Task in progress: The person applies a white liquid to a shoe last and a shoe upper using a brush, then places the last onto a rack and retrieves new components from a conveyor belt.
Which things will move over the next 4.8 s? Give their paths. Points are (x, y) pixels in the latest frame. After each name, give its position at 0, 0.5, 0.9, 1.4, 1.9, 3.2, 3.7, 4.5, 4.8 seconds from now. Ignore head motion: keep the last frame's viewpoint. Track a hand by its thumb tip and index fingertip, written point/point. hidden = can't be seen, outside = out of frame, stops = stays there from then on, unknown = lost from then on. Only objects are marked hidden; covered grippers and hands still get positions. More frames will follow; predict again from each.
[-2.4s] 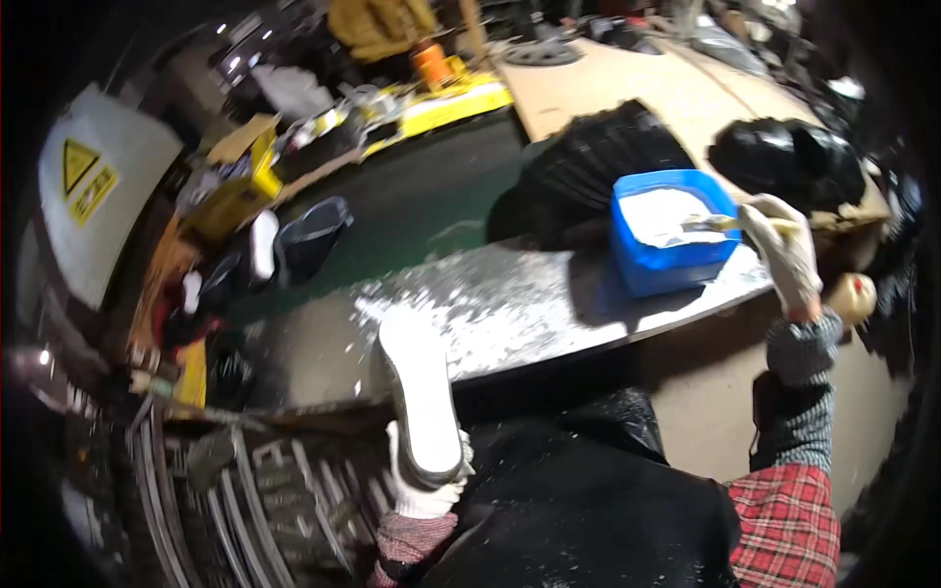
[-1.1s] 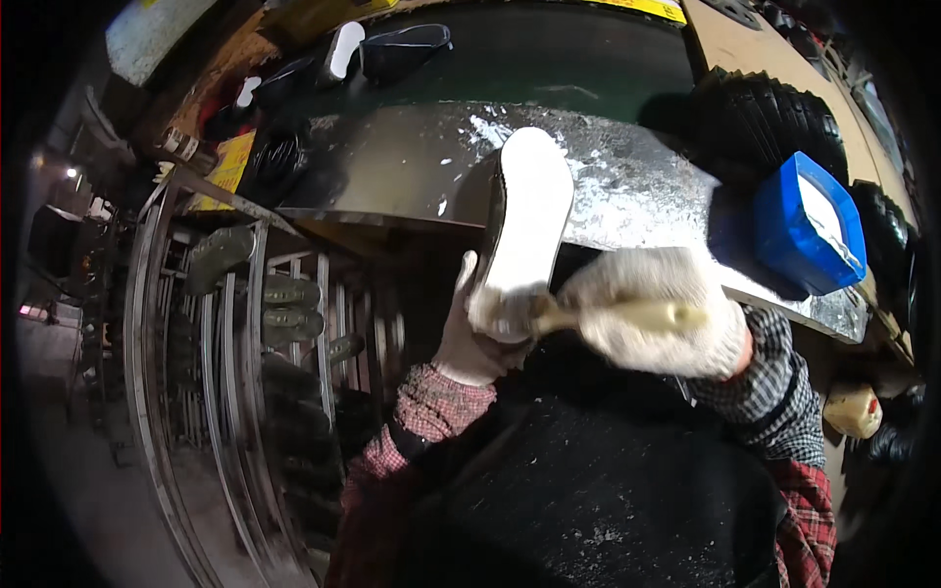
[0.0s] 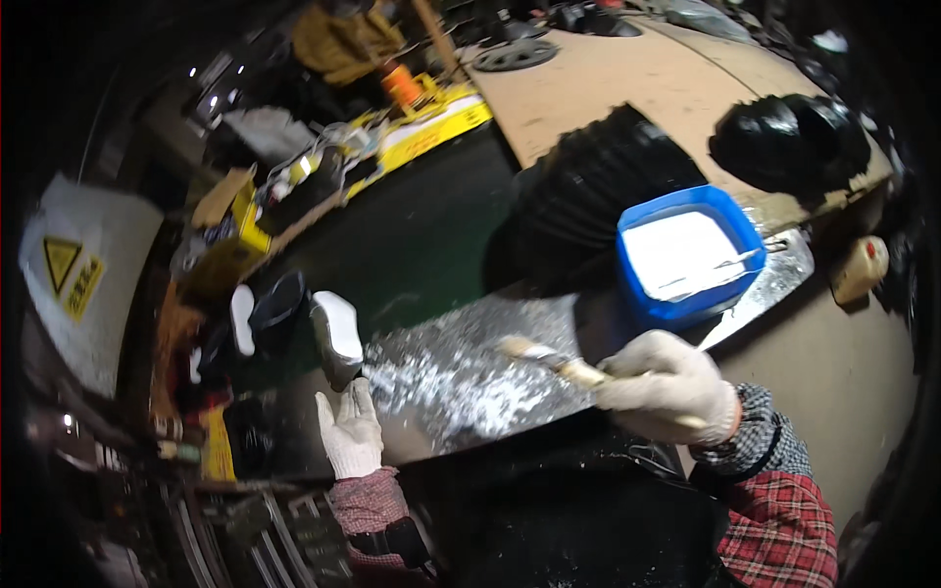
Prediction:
wooden-handled paintbrush: (585, 375) (782, 256) (775, 262) (405, 367) (338, 493) (565, 409) (519, 414) (685, 237) (723, 232)
green shoe last with white sole: (337, 337) (249, 329) stops
black shoe upper: hidden (521, 270) (424, 449) (428, 438) (426, 370) (344, 285) (279, 310) stops
green shoe last with white sole: (245, 525) (245, 525) (245, 525) (245, 525) (245, 525) (245, 525) (245, 525) (334, 497) (418, 423)
left hand: (325, 386)/(349, 376) (468, 256)/(480, 274) (390, 482)/(405, 463) (428, 458)/(428, 435) (424, 424)/(421, 408) (342, 337)/(357, 330) (248, 502)/(235, 536) (362, 561)/(358, 559) (368, 491)/(408, 462)
right hand: (620, 423)/(605, 398) (783, 281)/(781, 257) (772, 258)/(770, 254) (455, 383)/(446, 356) (353, 515)/(341, 479) (594, 425)/(587, 399) (536, 415)/(541, 399) (690, 265)/(692, 238) (705, 229)/(715, 226)

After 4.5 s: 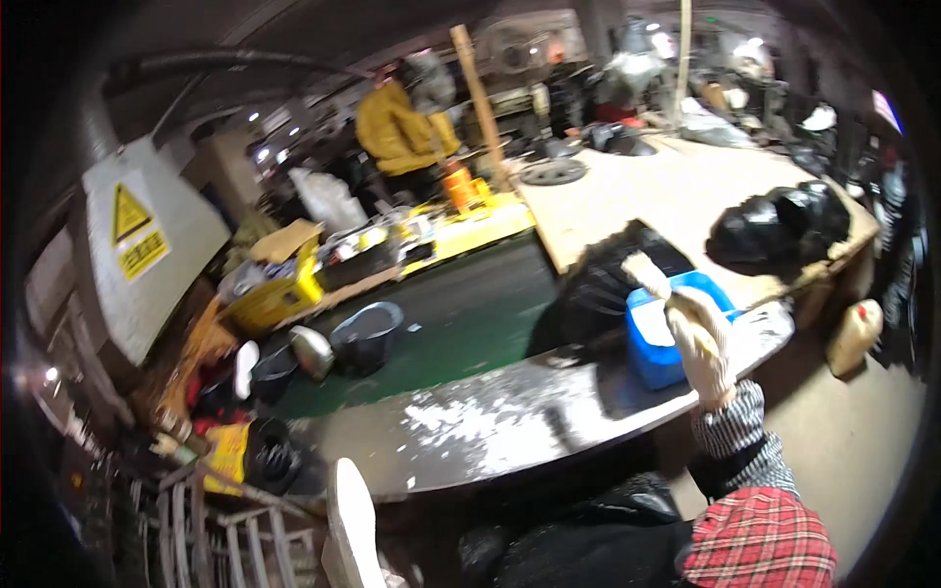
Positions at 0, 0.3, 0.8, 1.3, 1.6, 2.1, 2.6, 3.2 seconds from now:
wooden-handled paintbrush: (669, 300) (703, 305) (527, 460) (508, 390) (501, 439) (525, 529) (526, 437) (746, 319)
green shoe last with white sole: (353, 525) (451, 458) (488, 486) (506, 489) (503, 483) (495, 482) (490, 503) (363, 342)
left hand: outside/(365, 587) (397, 516)/(437, 497) (457, 526)/(508, 516) (457, 528)/(505, 509) (451, 523)/(501, 507) (435, 531)/(485, 510) (440, 537)/(481, 524) (442, 364)/(469, 383)
right hand: (673, 317)/(674, 301) (689, 303)/(697, 302) (538, 472)/(526, 449) (507, 381)/(509, 385) (490, 459)/(488, 457) (551, 525)/(545, 516) (548, 453)/(533, 438) (762, 335)/(755, 318)

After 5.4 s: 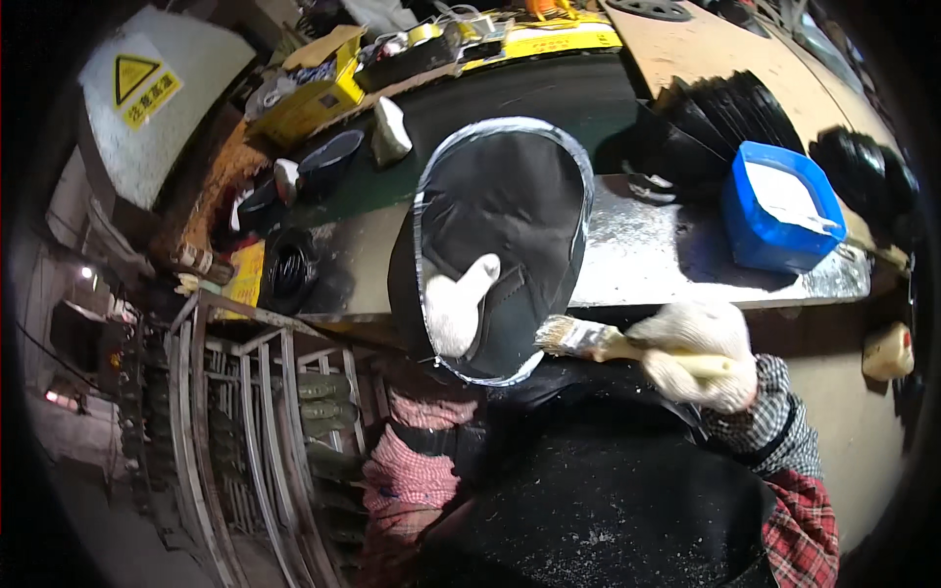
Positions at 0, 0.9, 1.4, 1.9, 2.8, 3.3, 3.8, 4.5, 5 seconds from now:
wooden-handled paintbrush: (625, 347) (664, 236) (631, 261) (580, 288) (826, 195) (684, 272) (568, 251) (605, 344) (572, 256)
black shoe upper: (497, 250) (508, 269) (390, 147) stops
green shoe last with white sole: (325, 416) (325, 416) (325, 416) (339, 418) (449, 294) (494, 337) (521, 335) (522, 320) (513, 341)
left hand: (488, 274)/(489, 263) (509, 285)/(507, 255) (398, 255)/(412, 246) (325, 402)/(336, 427) (408, 382)/(489, 291) (450, 361)/(514, 369) (458, 360)/(530, 362) (465, 338)/(514, 320) (457, 360)/(505, 347)
right hand: (656, 318)/(650, 308) (670, 247)/(668, 219) (648, 269)/(646, 255) (593, 295)/(599, 276) (835, 183)/(830, 192) (712, 281)/(694, 266) (599, 226)/(590, 239) (626, 350)/(616, 335) (592, 277)/(569, 253)

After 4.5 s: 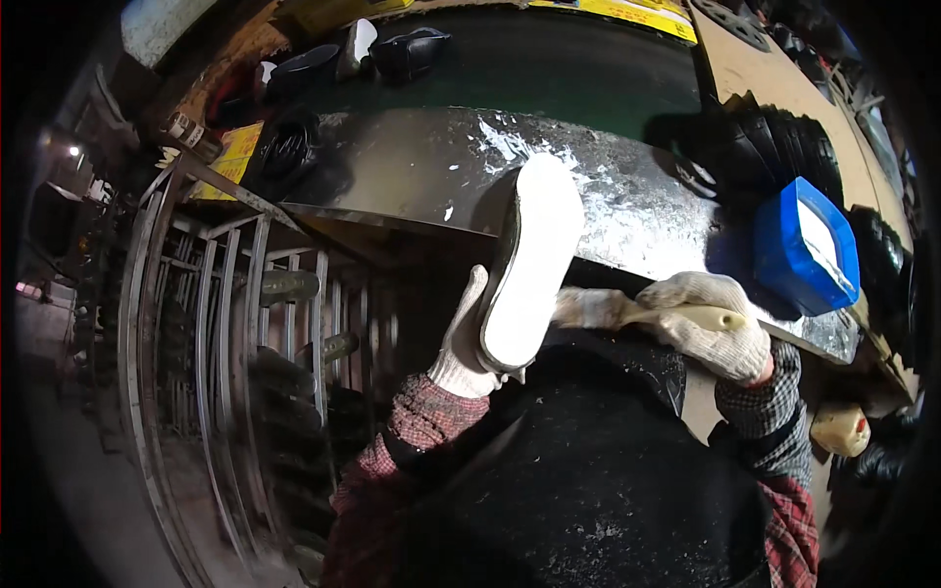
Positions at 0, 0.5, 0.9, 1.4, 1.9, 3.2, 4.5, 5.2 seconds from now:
wooden-handled paintbrush: (640, 312) (615, 211) (634, 255) (651, 254) (592, 94) (834, 354) (738, 172) (593, 198)
green shoe last with white sole: (529, 262) (513, 288) (462, 122) (358, 50) stops
black shoe upper: hidden hidden hidden hidden hidden (675, 159) (531, 219) (594, 176)
left hand: (475, 263)/(540, 257) (453, 287)/(511, 285) (396, 168)/(419, 163) (410, 378)/(420, 384) (426, 325)/(434, 332) (670, 126)/(670, 142) (544, 241)/(532, 199) (601, 220)/(602, 232)
right hand: (664, 324)/(651, 306) (630, 239)/(614, 206) (648, 296)/(644, 263) (666, 301)/(663, 264) (617, 122)/(588, 89) (825, 387)/(844, 360) (763, 218)/(758, 189) (618, 251)/(616, 191)

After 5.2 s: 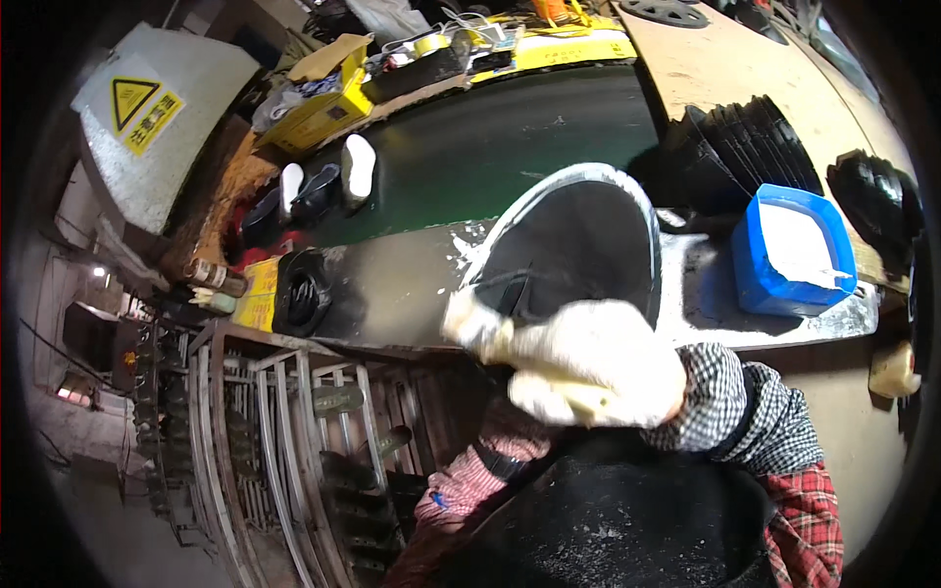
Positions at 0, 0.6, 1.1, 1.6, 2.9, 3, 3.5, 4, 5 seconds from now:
wooden-handled paintbrush: (515, 350) (739, 305) (665, 325) (632, 318) (859, 281) (835, 295) (588, 359) (563, 338) (594, 256)
black shoe upper: (566, 257) (521, 299) (459, 197) (372, 155) stops
green shoe last with white sole: (337, 398) (337, 398) (337, 398) (337, 398) (521, 358) (513, 366) (528, 355) (541, 346) (540, 366)
left hand: (571, 311)/(574, 322) (526, 324)/(528, 340) (495, 245)/(480, 217) (354, 396)/(362, 392) (476, 382)/(540, 387) (469, 389)/(539, 407) (489, 384)/(542, 378) (484, 373)/(534, 378) (486, 398)/(531, 387)
right hand: (543, 386)/(533, 337) (735, 308)/(729, 293) (678, 350)/(682, 320) (652, 339)/(659, 318) (865, 271)/(860, 275) (846, 291)/(838, 294) (611, 330)/(607, 317) (561, 361)/(558, 357) (607, 296)/(589, 277)

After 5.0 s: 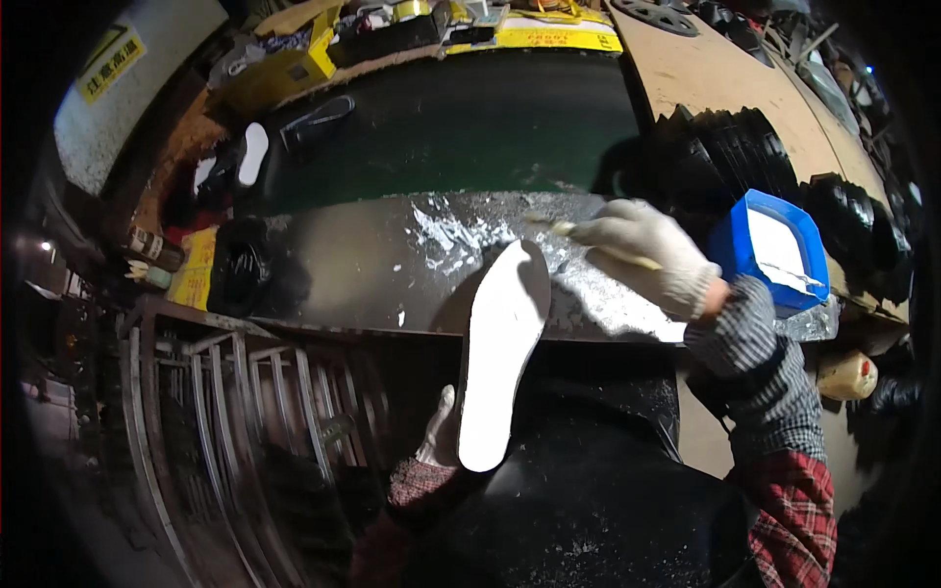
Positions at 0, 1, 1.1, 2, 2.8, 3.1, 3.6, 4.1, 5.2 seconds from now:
wooden-handled paintbrush: (591, 240) (844, 318) (845, 281) (816, 319) (597, 235) (570, 444) (747, 272) (651, 350) (610, 358)
green shoe last with white sole: (501, 354) (334, 110) stops
black shoe upper: hidden (696, 169) (659, 155) (468, 253) (504, 310) (526, 277) (501, 301) (459, 202) (333, 133)
left hand: (446, 388)/(495, 377) (646, 139)/(652, 151) (619, 146)/(609, 155) (439, 282)/(447, 247) (498, 328)/(501, 322) (487, 306)/(487, 320) (488, 330)/(484, 334) (465, 254)/(460, 224) (299, 464)/(313, 446)
right hand: (601, 284)/(584, 262) (847, 338)/(848, 319) (841, 300)/(847, 274) (823, 323)/(822, 316) (619, 258)/(597, 221) (606, 465)/(589, 438) (756, 307)/(748, 277) (663, 385)/(666, 351) (641, 372)/(642, 347)

